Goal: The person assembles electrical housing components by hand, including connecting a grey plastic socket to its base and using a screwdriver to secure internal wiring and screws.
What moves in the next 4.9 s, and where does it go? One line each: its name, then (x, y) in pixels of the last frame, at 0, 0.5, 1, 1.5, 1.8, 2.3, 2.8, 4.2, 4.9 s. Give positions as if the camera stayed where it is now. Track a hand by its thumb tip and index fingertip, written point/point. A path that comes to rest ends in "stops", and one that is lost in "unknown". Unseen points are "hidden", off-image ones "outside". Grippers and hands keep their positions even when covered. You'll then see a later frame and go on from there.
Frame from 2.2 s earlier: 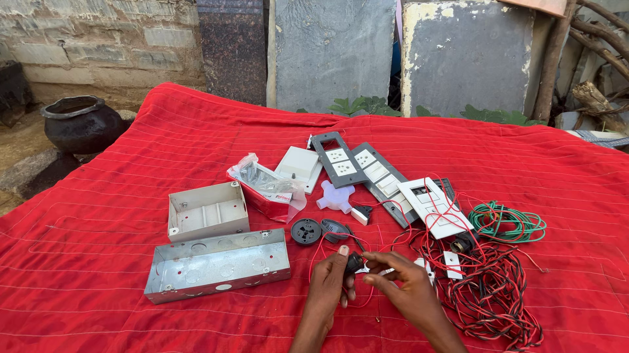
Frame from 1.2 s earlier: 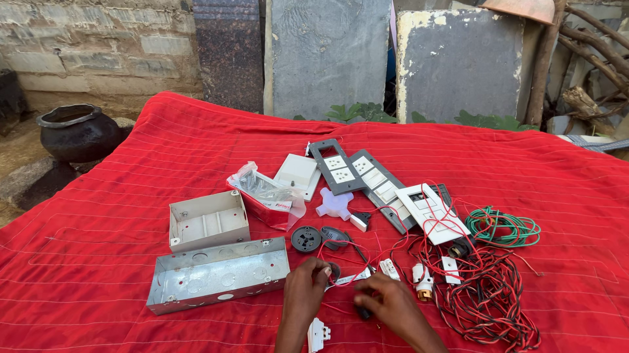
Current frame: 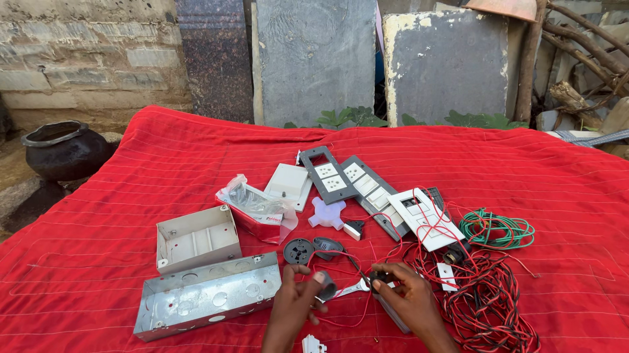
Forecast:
black lamp socket core with brass pins: (378, 280) (375, 271) (350, 274) (350, 290) (381, 262) (376, 258) (371, 251) (362, 246) (375, 264)
grey domed lamp holder housing: (328, 248) (328, 248) (328, 248) (292, 240) (330, 249) (352, 250) (349, 246) (358, 250) (376, 259)
left hand: (320, 273)/(310, 273) (331, 283)/(323, 277) (287, 259)/(286, 254) (298, 254)/(292, 253) (325, 256)/(335, 249) (358, 262)/(365, 253) (357, 261)/(358, 249) (345, 250)/(359, 247) (356, 258)/(365, 243)
right hand: (376, 283)/(374, 266) (374, 273)/(376, 256) (348, 277)/(350, 261) (348, 295)/(350, 279) (387, 272)/(394, 252) (380, 273)/(386, 252) (371, 265)/(376, 243) (360, 288)/(371, 246) (398, 263)/(383, 249)

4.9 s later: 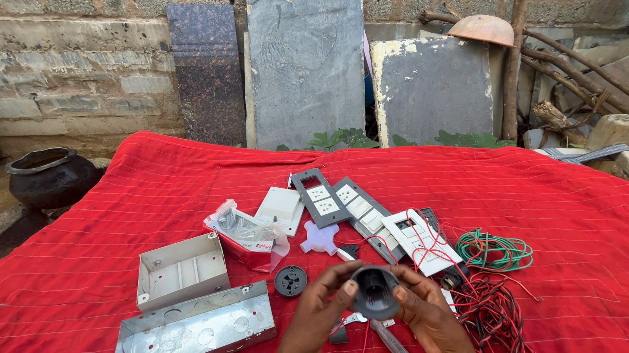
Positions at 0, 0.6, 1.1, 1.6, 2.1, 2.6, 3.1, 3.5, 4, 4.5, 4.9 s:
black lamp socket core with brass pins: (374, 289) (370, 282) (364, 281) (351, 266) (332, 267) (325, 262) (331, 270) hidden hidden hidden hidden
grey domed lamp holder housing: (374, 292) (371, 287) (365, 283) (353, 277) (339, 276) (338, 271) (334, 270) (344, 272) (349, 271) (355, 273) (362, 272)
grey plastic collar ring: (338, 334) (338, 334) (338, 334) (338, 334) (338, 334) (358, 328) (380, 287) (353, 284) (362, 281) (383, 274) (390, 269)
left hand: (352, 285)/(362, 267) (353, 285)/(360, 268) (351, 285)/(350, 262) (361, 290)/(357, 258) (357, 292)/(330, 241) (345, 281)/(333, 254) (307, 262)/(324, 248) (319, 265)/(332, 254) (328, 268)/(334, 257) (336, 268)/(345, 262) (347, 272)/(355, 262)
right hand: (398, 288)/(381, 272) (395, 275)/(376, 277) (387, 275)/(375, 262) (374, 285)/(369, 265) (359, 342)/(354, 310) (350, 344)/(350, 325) (386, 299)/(386, 265) (355, 301)/(370, 270) (359, 297)/(372, 268) (360, 296)/(366, 262) (370, 289)/(381, 258)

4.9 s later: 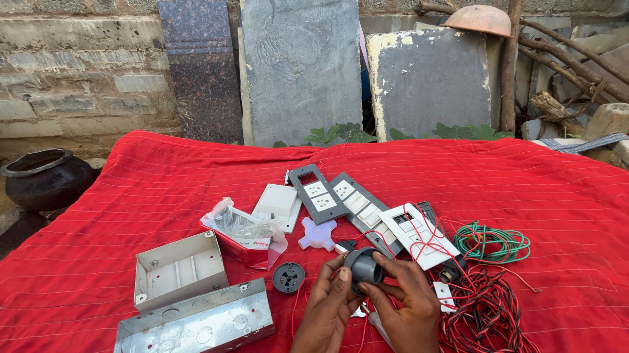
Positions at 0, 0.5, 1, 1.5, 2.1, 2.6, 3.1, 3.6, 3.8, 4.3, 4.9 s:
black lamp socket core with brass pins: hidden (354, 263) hidden hidden hidden (350, 252) (336, 258) (334, 263) (333, 260) (358, 267) hidden
grey domed lamp holder housing: (359, 268) (357, 265) (359, 266) (361, 269) (359, 268) (361, 264) (350, 268) (346, 275) (347, 272) (374, 274) (363, 276)
grey plastic collar ring: (368, 270) (397, 273) (376, 277) (371, 275) (369, 271) (372, 272) (363, 270) (360, 274) (359, 276) (387, 273) (373, 274)
left hand: (343, 268)/(351, 258) (343, 271)/(340, 250) (346, 269)/(345, 256) (350, 272)/(349, 259) (356, 276)/(347, 257) (360, 281)/(345, 253) (336, 268)/(334, 250) (330, 270)/(336, 252) (331, 267)/(333, 251) (361, 276)/(356, 260) (340, 266)/(350, 258)
right hand: (366, 285)/(376, 254) (397, 286)/(397, 251) (371, 293)/(380, 265) (366, 294)/(371, 263) (364, 286)/(375, 263) (376, 276)/(376, 260) (360, 289)/(362, 259) (371, 276)/(356, 296) (366, 277)/(360, 267) (389, 285)/(385, 273) (376, 286)/(376, 263)

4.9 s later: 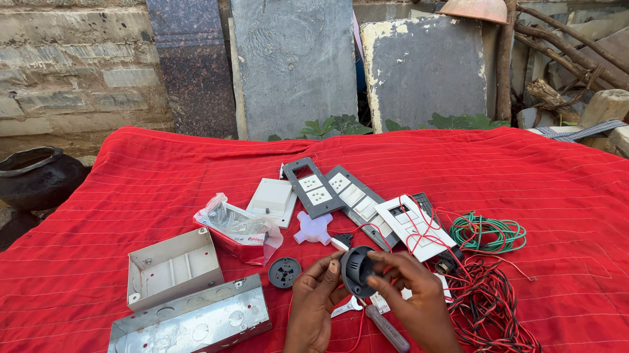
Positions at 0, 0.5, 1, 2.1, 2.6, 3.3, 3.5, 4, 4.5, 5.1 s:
black lamp socket core with brass pins: hidden hidden hidden hidden hidden (366, 263) (373, 275) (374, 275) (360, 274) (355, 268)
grey domed lamp holder housing: (358, 272) (355, 272) (352, 274) (351, 277) (351, 277) (378, 276) (382, 281) (381, 280) (373, 281) (370, 274)
left hand: (335, 262)/(345, 254) (333, 264)/(341, 254) (321, 260)/(341, 254) (323, 261)/(340, 255) (327, 262)/(340, 254) (376, 301)/(362, 251) (391, 304)/(369, 252) (400, 309)/(364, 250) (378, 290)/(362, 255) (379, 295)/(359, 249)
right hand: (371, 282)/(371, 259) (363, 294)/(368, 253) (362, 292)/(369, 255) (351, 299)/(373, 255) (357, 290)/(374, 261) (407, 269)/(386, 264) (410, 279)/(386, 263) (409, 282)/(380, 253) (397, 283)/(377, 255) (382, 284)/(375, 253)

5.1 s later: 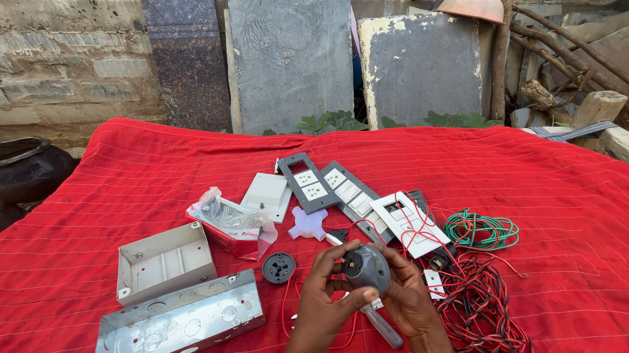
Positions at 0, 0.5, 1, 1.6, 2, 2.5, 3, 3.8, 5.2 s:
black lamp socket core with brass pins: (352, 264) (350, 258) (345, 258) (342, 255) hidden hidden hidden hidden hidden
grey domed lamp holder housing: (367, 271) (366, 267) (362, 268) (359, 264) (346, 265) (342, 271) (345, 268) (350, 272) (354, 273)
left hand: (376, 291)/(356, 245) (362, 275)/(352, 245) (355, 274)/(347, 245) (348, 263)/(349, 240) (321, 256)/(341, 237) (321, 257)/(343, 246) (322, 255)/(343, 244) (329, 261)/(349, 255) (336, 262)/(353, 259)
right hand: (378, 280)/(371, 249) (383, 269)/(370, 250) (369, 283)/(373, 249) (368, 279)/(377, 253) (349, 288)/(363, 246) (352, 291)/(354, 249) (356, 288)/(361, 253) (356, 274)/(367, 259) (366, 281)/(365, 259)

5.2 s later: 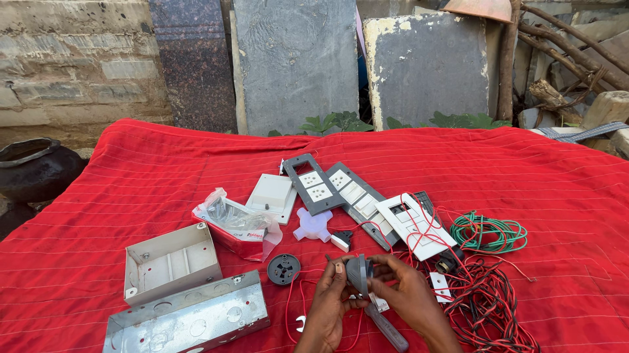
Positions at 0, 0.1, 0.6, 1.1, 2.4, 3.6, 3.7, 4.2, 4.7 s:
black lamp socket core with brass pins: hidden hidden hidden hidden (359, 258) (385, 257) (391, 255) (375, 260) (388, 253)
grey domed lamp holder housing: (357, 275) (357, 275) (355, 276) (355, 278) (373, 270) (347, 260) (346, 256) (346, 252) (348, 251)
grey plastic collar ring: (369, 272) (369, 272) (367, 272) (368, 275) (341, 321) stops
left hand: (338, 263)/(356, 260) (340, 263)/(356, 261) (337, 265)/(354, 265) (337, 267)/(355, 264) (374, 287)/(358, 245) (352, 272)/(346, 244) (343, 264)/(336, 234) (339, 266)/(339, 241) (340, 266)/(346, 259)
right hand: (368, 282)/(368, 260) (368, 290)/(369, 258) (367, 286)/(366, 258) (366, 290)/(363, 256) (380, 275)/(373, 256) (378, 272)/(382, 239) (385, 270)/(392, 233) (377, 273)/(375, 245) (390, 265)/(390, 237)

